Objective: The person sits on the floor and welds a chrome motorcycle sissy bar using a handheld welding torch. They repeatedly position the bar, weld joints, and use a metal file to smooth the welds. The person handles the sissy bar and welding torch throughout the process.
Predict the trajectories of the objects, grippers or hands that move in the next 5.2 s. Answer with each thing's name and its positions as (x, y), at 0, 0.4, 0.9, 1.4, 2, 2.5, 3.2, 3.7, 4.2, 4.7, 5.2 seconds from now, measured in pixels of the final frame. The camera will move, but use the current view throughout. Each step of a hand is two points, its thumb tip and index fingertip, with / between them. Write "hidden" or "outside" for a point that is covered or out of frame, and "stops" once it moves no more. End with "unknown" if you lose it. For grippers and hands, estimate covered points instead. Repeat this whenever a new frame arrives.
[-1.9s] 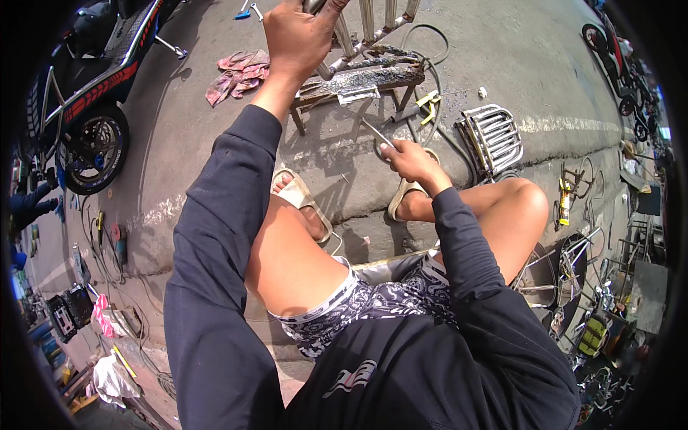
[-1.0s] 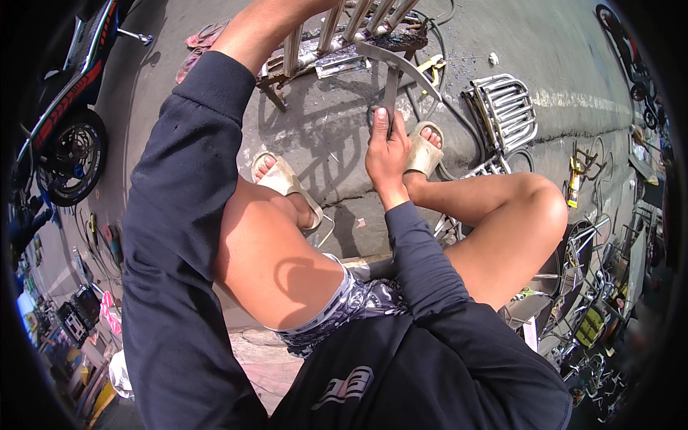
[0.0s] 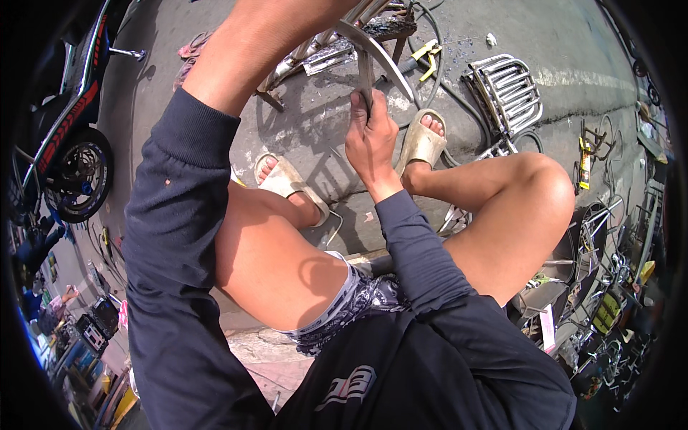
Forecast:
chrome tubular sissy bar: (317, 43) (314, 1) (273, 14) outside outside outside (277, 3) (276, 4) (277, 26) (271, 24) outside
metal chipping hammer: (364, 71) (372, 70) (332, 66) (393, 57) (371, 55) (375, 44) (359, 53) (368, 71) (345, 91) (365, 135) (361, 179)
right hand: (350, 97)/(358, 88) (364, 97)/(360, 101) (329, 85)/(331, 88) (371, 75)/(370, 79) (360, 74)/(358, 83) (369, 66)/(374, 66) (358, 68)/(359, 76) (352, 89)/(347, 95) (336, 107)/(334, 114) (354, 151)/(360, 147) (336, 6)/(332, 8)

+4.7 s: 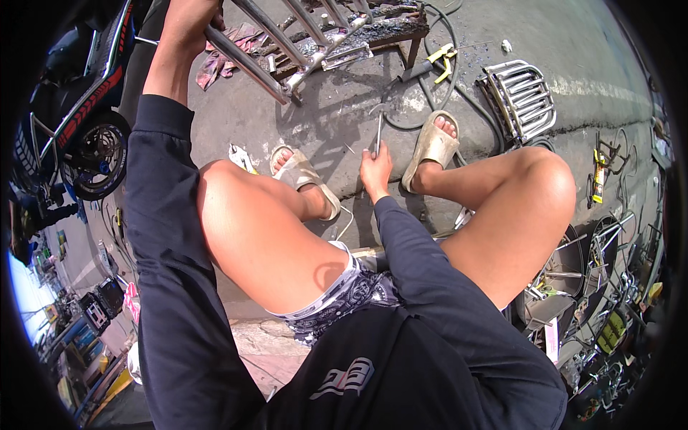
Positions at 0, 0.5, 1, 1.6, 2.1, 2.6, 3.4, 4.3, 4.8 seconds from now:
chrome tubular sissy bar: (290, 19) outside (339, 39) (340, 67) (324, 98) (311, 71) (435, 193) (442, 174) (459, 88)
metal chipping hammer: (380, 133) (358, 137) stops
left hand: outside outside outside outside (145, 6)/outside unknown
right hand: (368, 148)/(374, 145) (343, 2)/(343, 5) (512, 16)/(460, 9) (493, 12)/(447, 8) (513, 22)/outside (564, 51)/(493, 0) (574, 153)/(542, 152) (601, 164)/(573, 164) (539, 49)/(509, 44)

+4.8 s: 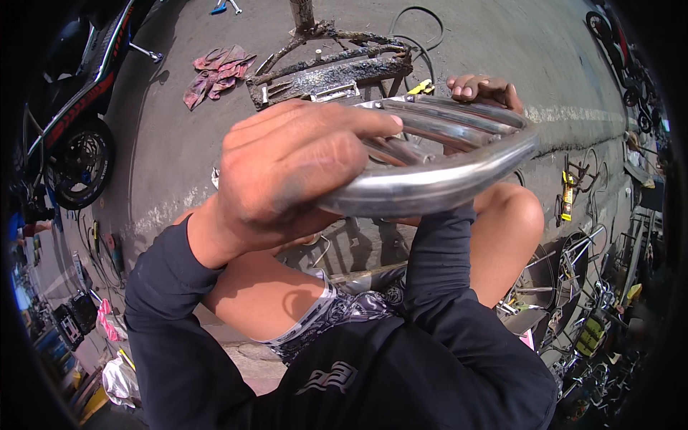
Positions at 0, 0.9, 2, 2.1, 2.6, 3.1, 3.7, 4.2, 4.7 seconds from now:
chrome tubular sissy bar: (441, 140) (292, 43) (276, 56) (277, 60) (280, 58) (278, 61) (277, 69) stops
yellow welding electrode holder: (420, 89) (418, 97) (405, 107) (397, 103) (381, 111) (391, 106) (375, 106) (371, 104) (369, 104)
left hand: (374, 177)/(354, 149) outside outside/(226, 3) outside/(232, 2) outside (238, 1)/(233, 2) (237, 1)/(230, 3) stops
right hand: (512, 96)/(486, 93) (402, 100)/(404, 111) (414, 135)/(425, 118) (408, 133)/(423, 102) (398, 146)/(406, 109) (403, 141)/(416, 107) (391, 150)/(402, 113) (388, 150)/(397, 114) (386, 151)/(393, 116)

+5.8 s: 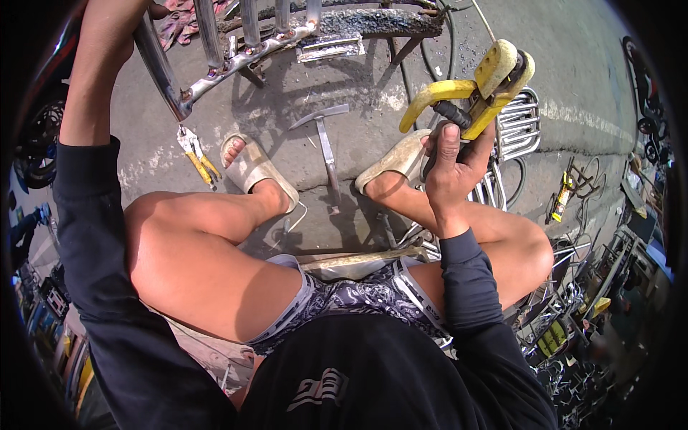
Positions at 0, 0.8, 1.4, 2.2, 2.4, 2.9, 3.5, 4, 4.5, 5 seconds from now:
chrome tubular sissy bar: (245, 19) (231, 22) (239, 11) outside outside outside outside outside outside outside
metal chipping hammer: (326, 146) (326, 146) (330, 137) (351, 91) (352, 83) (356, 82) (363, 81) (354, 70) (351, 70) (380, 108)
yellow welding electrode holder: (478, 99) (408, 65) (414, 67) stops
right hand: (438, 128)/(476, 98) (362, 108)/(368, 90) (338, 163)/(349, 153) (358, 120)/(368, 124) (359, 115)/(368, 117) (362, 110)/(368, 115) (356, 110)/(364, 113) (355, 99)/(365, 106) (354, 100)/(362, 107) (366, 129)/(371, 136)

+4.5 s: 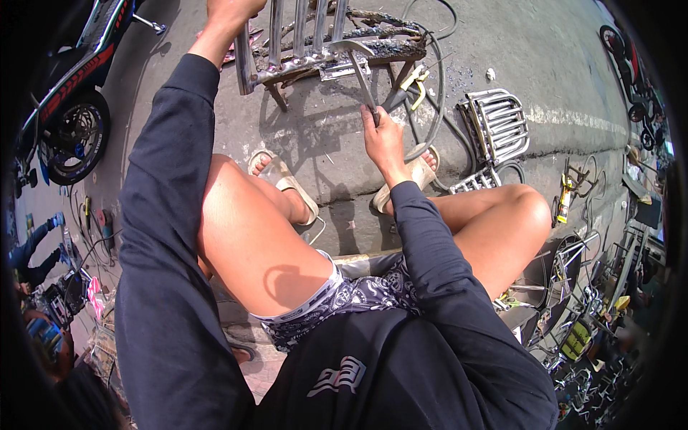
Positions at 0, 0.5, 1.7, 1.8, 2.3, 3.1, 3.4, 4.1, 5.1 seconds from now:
chrome tubular sissy bar: (298, 24) (302, 19) (296, 26) (296, 25) (292, 29) (294, 33) (293, 33) (295, 34) (310, 5)
metal chipping hammer: (362, 83) (386, 119) (335, 156) (335, 156) (335, 156) (335, 156) (335, 156) (335, 156) (330, 161)
yellow welding electrode holder: (410, 85) (410, 85) (464, 79) (464, 85) (382, 109) (379, 110) (378, 109) (402, 111) (419, 94)
right hand: (365, 110)/(371, 118) (376, 140)/(380, 148) (454, 89)/(451, 102) (453, 108)/(455, 114) (389, 138)/(406, 104) (385, 138)/(401, 103) (385, 138)/(400, 103) (396, 136)/(428, 108) (348, 172)/(362, 161)

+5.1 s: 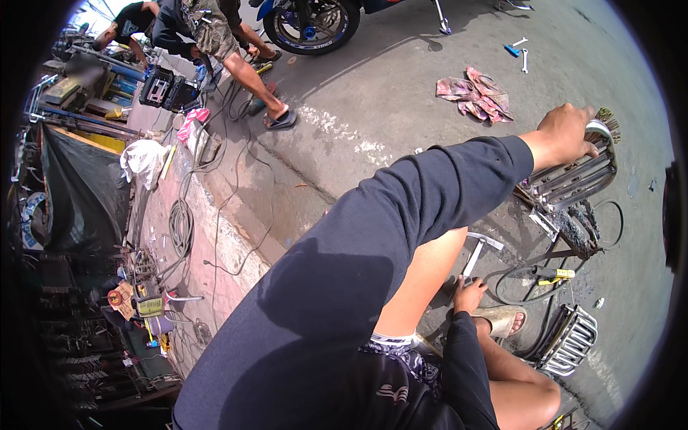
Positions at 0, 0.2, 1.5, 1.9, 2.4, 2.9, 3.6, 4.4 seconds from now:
chrome tubular sissy bar: (575, 170) (575, 172) (557, 175) (564, 178) (563, 179) (569, 179) (562, 173) (565, 163)
metal chipping hammer: (473, 261) (472, 261) (560, 267) (554, 262) (554, 262) (556, 272) (621, 383) (616, 348)
left hand: (595, 158)/(583, 121) (594, 161)/(584, 123) (591, 140)/(584, 104) (594, 147)/(587, 120) (594, 145)/(588, 113) (592, 150)/(588, 118) (575, 145)/(566, 111) (560, 114)/(567, 106)
right hand: (466, 275)/(480, 278) (454, 286)/(470, 284) (523, 271)/(520, 277) (522, 269)/(520, 276) (521, 266)/(517, 274) (523, 268)/(519, 274) (602, 327)/(598, 308) (596, 290)/(588, 297)

